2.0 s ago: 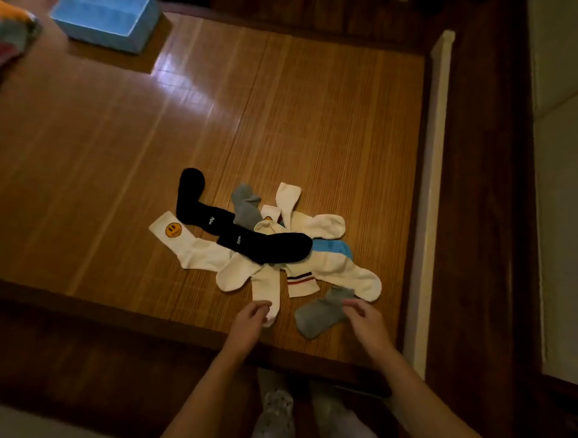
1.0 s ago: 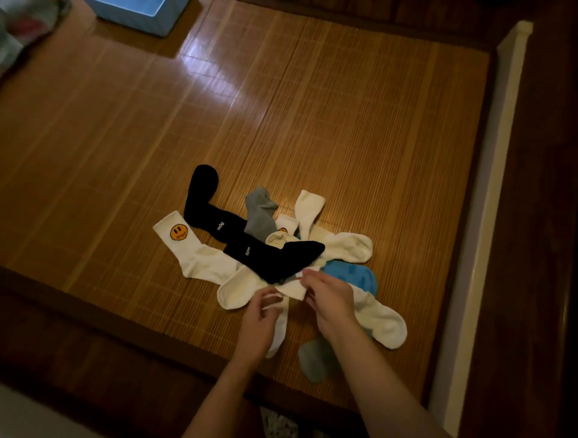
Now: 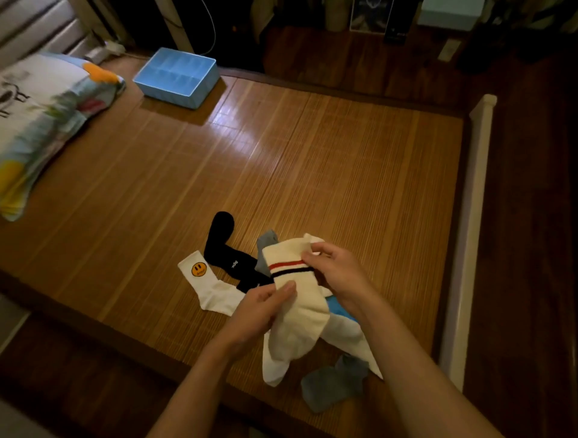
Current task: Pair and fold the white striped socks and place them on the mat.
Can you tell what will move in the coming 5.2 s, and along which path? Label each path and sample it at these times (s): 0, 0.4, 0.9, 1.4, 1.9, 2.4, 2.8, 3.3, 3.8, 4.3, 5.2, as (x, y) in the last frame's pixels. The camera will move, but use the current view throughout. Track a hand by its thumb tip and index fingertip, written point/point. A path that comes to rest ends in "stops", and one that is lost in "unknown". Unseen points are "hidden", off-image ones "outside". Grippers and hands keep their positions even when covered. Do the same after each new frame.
white sock with red and navy stripes: (298, 303) (222, 304) (233, 295) (236, 300) (244, 275) (271, 247) (276, 242) (279, 252) (280, 242) (281, 245) (291, 298)
white sock with red and navy stripes: (253, 316) (253, 316) (265, 295) (267, 297) (266, 244) (285, 242) (308, 242) (316, 259) (313, 255) (307, 272) (274, 295)
left hand: (293, 281)/(302, 286) (213, 293)/(221, 286) (229, 288)/(238, 283) (232, 294)/(241, 290) (239, 268)/(250, 269) (261, 239)/(273, 235) (268, 234)/(280, 230) (271, 236)/(280, 224) (268, 228)/(279, 223) (277, 228)/(286, 214) (308, 268)/(319, 255)
right hand: (302, 253)/(299, 250) (325, 294)/(317, 291) (281, 315)/(275, 313) (290, 303)/(297, 296) (313, 258)/(318, 256) (362, 252)/(348, 240) (348, 272)/(340, 242) (363, 246)/(368, 242) (361, 242)/(358, 241) (361, 239)/(359, 238) (305, 261)/(309, 253)

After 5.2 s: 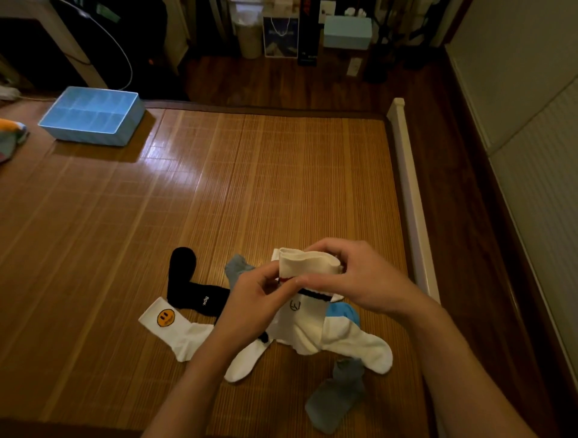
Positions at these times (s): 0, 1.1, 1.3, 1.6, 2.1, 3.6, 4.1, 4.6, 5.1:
white sock with red and navy stripes: (296, 312) (316, 279) (306, 286) (302, 293) (289, 307) (301, 279) (304, 278) (304, 288) (302, 308)
white sock with red and navy stripes: (309, 303) (319, 283) (310, 289) (306, 297) (293, 309) (305, 282) (306, 281) (307, 290) (305, 311)
left hand: (301, 277)/(307, 262) (289, 320)/(290, 285) (307, 307)/(310, 285) (311, 297)/(311, 280) (297, 284)/(302, 277) (312, 291)/(287, 279) (296, 293)/(296, 281) (292, 299)/(295, 290) (291, 290)/(287, 278)
right hand: (299, 270)/(299, 262) (342, 227)/(345, 217) (310, 239)/(310, 228) (311, 245)/(310, 228) (300, 297)/(284, 263) (327, 266)/(302, 261) (301, 281)/(301, 266) (318, 269)/(321, 261) (295, 276)/(299, 271)

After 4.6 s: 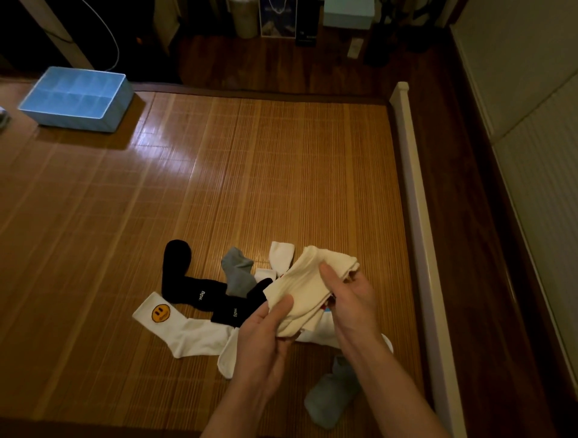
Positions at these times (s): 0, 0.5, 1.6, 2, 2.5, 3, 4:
white sock with red and navy stripes: (305, 287) (303, 310) (278, 281) (296, 295) (298, 312) (296, 319) (304, 341)
white sock with red and navy stripes: (308, 290) (306, 313) (281, 283) (298, 297) (299, 314) (298, 320) (306, 343)
left hand: (293, 299)/(295, 289) (291, 292)/(287, 278) (259, 294)/(259, 279) (277, 306)/(276, 290) (289, 321)/(286, 305) (282, 312)/(289, 300) (292, 321)/(299, 305)
right hand: (320, 267)/(323, 258) (296, 276)/(299, 270) (303, 282)/(302, 273) (315, 269)/(317, 261) (299, 286)/(294, 281) (300, 294)/(295, 281) (312, 316)/(306, 303)

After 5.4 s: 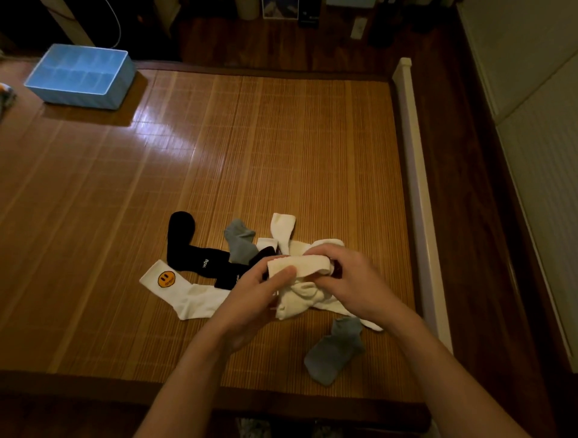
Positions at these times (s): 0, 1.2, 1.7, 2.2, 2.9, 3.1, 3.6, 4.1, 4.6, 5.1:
white sock with red and navy stripes: (298, 280) (284, 262) (279, 254) (269, 249) (232, 251) (204, 264) (217, 255) (207, 264) (118, 297) (116, 324)
white sock with red and navy stripes: (300, 282) (286, 264) (280, 256) (270, 250) (233, 253) (206, 266) (219, 256) (209, 265) (120, 298) (116, 324)
left hand: (293, 267)/(298, 258) (278, 260)/(278, 253) (270, 244)/(292, 249) (259, 236)/(273, 258) (218, 244)/(240, 247) (210, 251)/(224, 255) (197, 243)/(213, 244) (187, 256)/(196, 251) (95, 288)/(111, 283) (97, 320)/(96, 316)
right hand: (310, 277)/(302, 257) (275, 279)/(280, 248) (271, 251)/(249, 251) (260, 246)/(239, 249) (214, 263)/(248, 217) (199, 276)/(217, 217) (208, 267)/(205, 231) (209, 260)/(207, 249) (117, 284)/(119, 281) (111, 310)/(119, 314)

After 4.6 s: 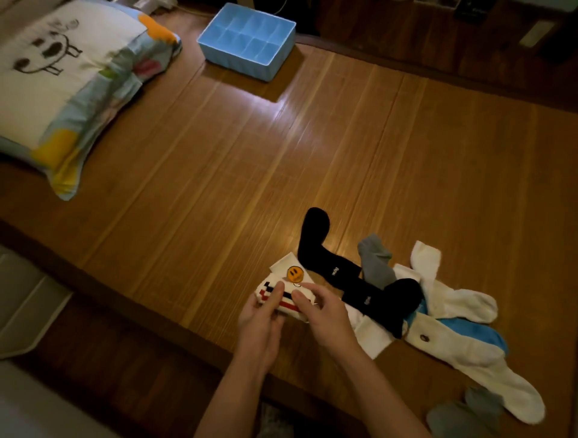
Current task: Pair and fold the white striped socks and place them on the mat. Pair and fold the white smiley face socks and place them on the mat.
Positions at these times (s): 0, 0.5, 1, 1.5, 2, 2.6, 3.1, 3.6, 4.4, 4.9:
white sock with red and navy stripes: (284, 296) (252, 307) (258, 310) (258, 317) (261, 310) (246, 252) (240, 248) (245, 254) stops
white sock with red and navy stripes: (286, 298) (253, 308) (258, 311) (258, 317) (261, 310) (247, 253) (241, 249) (245, 255) stops
white smiley face sock: (296, 275) (296, 275) (296, 275) (296, 275) (296, 275) (296, 275) (296, 275) (326, 301) (406, 339) (368, 332)
left hand: (280, 287)/(281, 281) (241, 301)/(236, 293) (255, 310)/(248, 293) (262, 315)/(257, 306) (265, 322)/(262, 307) (244, 265)/(236, 247) (259, 271)/(257, 255) (322, 300)/(322, 299) (403, 323)/(399, 309) (368, 317)/(367, 311)
right hand: (295, 288)/(294, 284) (254, 294)/(258, 300) (261, 304)/(264, 285) (270, 319)/(265, 292) (272, 323)/(266, 299) (259, 279)/(257, 246) (292, 289)/(290, 265) (351, 348)/(349, 320) (421, 305)/(419, 303) (433, 323)/(429, 316)

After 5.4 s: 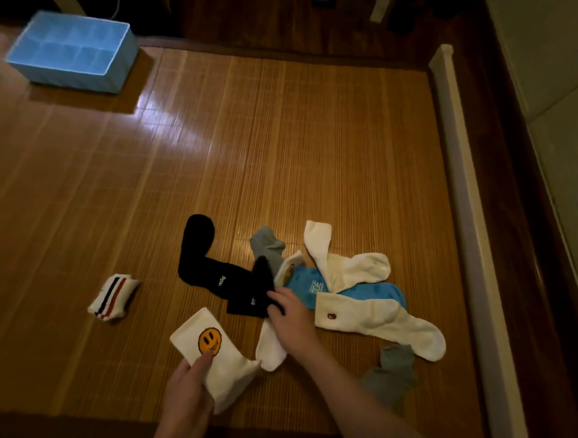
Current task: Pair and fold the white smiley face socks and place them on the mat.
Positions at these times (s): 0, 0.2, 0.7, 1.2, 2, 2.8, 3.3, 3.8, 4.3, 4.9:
white smiley face sock: (221, 363) (222, 356) (239, 342) (237, 291) (260, 280) (261, 304) (280, 321) (299, 328) (291, 325) (250, 308)
white smiley face sock: (274, 332) (274, 332) (283, 308) (324, 270) (328, 283) (280, 280) (252, 280) (281, 285) (286, 308) (258, 308)
black sock: (255, 294) (233, 301) (237, 361) stops
left hand: (212, 353)/(214, 345) (213, 347)/(214, 339) (226, 331)/(230, 321) (222, 288)/(229, 273) (243, 274)/(254, 264) (249, 286)/(268, 275) (236, 283)/(268, 280) (274, 291)/(302, 292) (279, 297)/(295, 289) (188, 276)/(208, 264)
right hand: (269, 303)/(267, 289) (251, 322)/(240, 318) (283, 290)/(283, 283) (338, 250)/(323, 247) (348, 261)/(343, 249) (275, 300)/(283, 265) (284, 307)/(280, 301) (309, 292)/(300, 296) (295, 300)/(307, 286) (303, 355)/(308, 331)

